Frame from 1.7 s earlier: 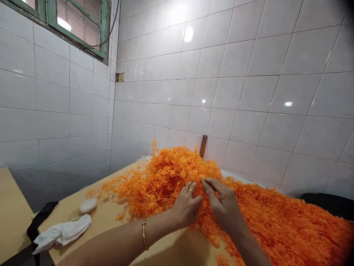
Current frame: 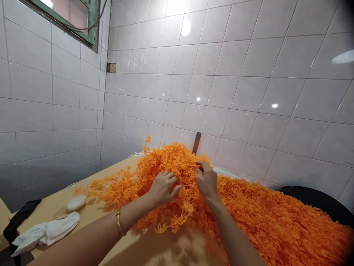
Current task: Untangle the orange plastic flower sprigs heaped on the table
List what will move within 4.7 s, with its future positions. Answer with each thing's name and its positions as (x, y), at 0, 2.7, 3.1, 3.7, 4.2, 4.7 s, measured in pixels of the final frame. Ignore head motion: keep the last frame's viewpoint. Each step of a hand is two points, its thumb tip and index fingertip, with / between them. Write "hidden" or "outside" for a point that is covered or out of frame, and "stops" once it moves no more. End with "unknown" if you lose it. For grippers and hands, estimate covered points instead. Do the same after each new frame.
orange plastic flower sprig: (188, 196) outside outside outside (247, 259) (234, 251)
right hand: (199, 168)/(195, 164) outside outside (281, 250)/(271, 255) (257, 195)/(249, 201) (231, 200)/(228, 185)

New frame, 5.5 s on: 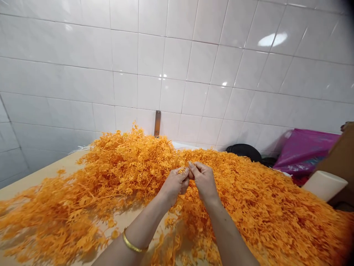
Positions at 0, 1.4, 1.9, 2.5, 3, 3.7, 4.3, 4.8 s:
orange plastic flower sprig: (183, 218) (187, 231) (173, 233) (169, 228) (165, 227) (166, 224) (166, 228) (170, 227)
left hand: (191, 168)/(188, 178) (205, 184)/(212, 200) (180, 165)/(192, 190) (197, 181)/(196, 186) (183, 174)/(184, 171) (191, 170)/(188, 178) (172, 159)/(190, 172) (197, 187)/(196, 177)
right hand: (191, 163)/(196, 176) (214, 159)/(214, 162) (185, 178)/(184, 179) (203, 161)/(204, 169) (193, 164)/(192, 171) (196, 162)/(197, 171) (186, 169)/(186, 170) (189, 167)/(188, 165)

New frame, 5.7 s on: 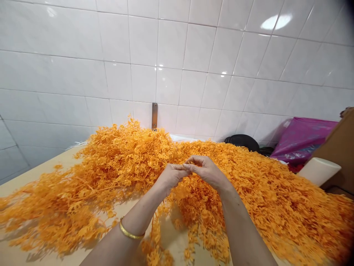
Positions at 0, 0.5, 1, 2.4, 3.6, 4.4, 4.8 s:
orange plastic flower sprig: (163, 214) (162, 212) (161, 211) (174, 190) (180, 198) (180, 199) (193, 205)
left hand: (192, 171)/(191, 175) (192, 174)/(192, 176) (191, 171)/(189, 173) (173, 149)/(172, 154) (188, 160)/(182, 163) (190, 164)/(180, 170) (199, 164)/(189, 174)
right hand: (187, 166)/(185, 168) (189, 157)/(195, 161) (192, 154)/(197, 159) (185, 162)/(190, 173) (188, 153)/(191, 163) (189, 155)/(195, 165) (210, 151)/(208, 156)

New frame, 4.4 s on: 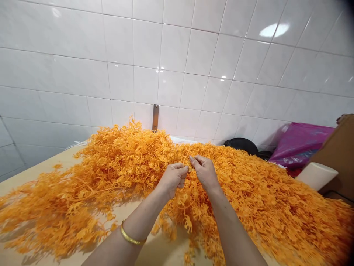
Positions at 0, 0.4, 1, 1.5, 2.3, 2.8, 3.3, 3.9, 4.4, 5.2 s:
orange plastic flower sprig: (181, 201) (194, 207) (179, 200) (181, 189) (171, 174) (172, 175) (190, 197) (181, 186) (184, 178) (184, 186)
small orange plastic floret: hidden hidden hidden outside outside outside (168, 225) (184, 169) (199, 159) (187, 163)
left hand: (192, 166)/(181, 172) (201, 166)/(191, 177) (184, 162)/(183, 162) (187, 161)/(184, 163) (167, 141)/(170, 146) (168, 137)/(170, 142) (184, 158)/(188, 162) (173, 151)/(173, 148) (175, 150)/(174, 147) (184, 159)/(178, 160)
right hand: (191, 157)/(196, 168) (211, 154)/(209, 159) (186, 161)/(186, 170) (188, 155)/(194, 164) (195, 158)/(197, 166) outside (214, 208)/(207, 204) (182, 173)/(180, 169) (202, 155)/(199, 156) (194, 160)/(189, 163)

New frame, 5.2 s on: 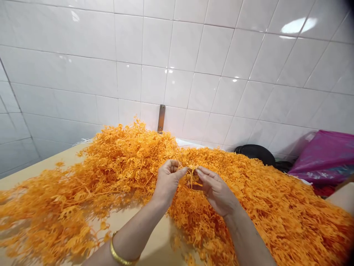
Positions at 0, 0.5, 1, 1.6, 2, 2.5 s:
orange plastic flower sprig: (187, 199) (194, 203) (194, 205) (193, 209) (197, 205) (197, 208)
small orange plastic floret: (192, 173) (203, 172) (200, 180) (203, 181) hidden hidden
left hand: (189, 168)/(182, 168) (192, 176)/(193, 174) (204, 190)/(200, 198) (201, 186)/(201, 189) (184, 169)/(182, 170) (189, 171)/(189, 175)
right hand: (200, 170)/(194, 172) (205, 166)/(202, 173) (200, 169)/(201, 181) (206, 164)/(207, 174) (246, 162)/(250, 164) (204, 175)/(197, 177)

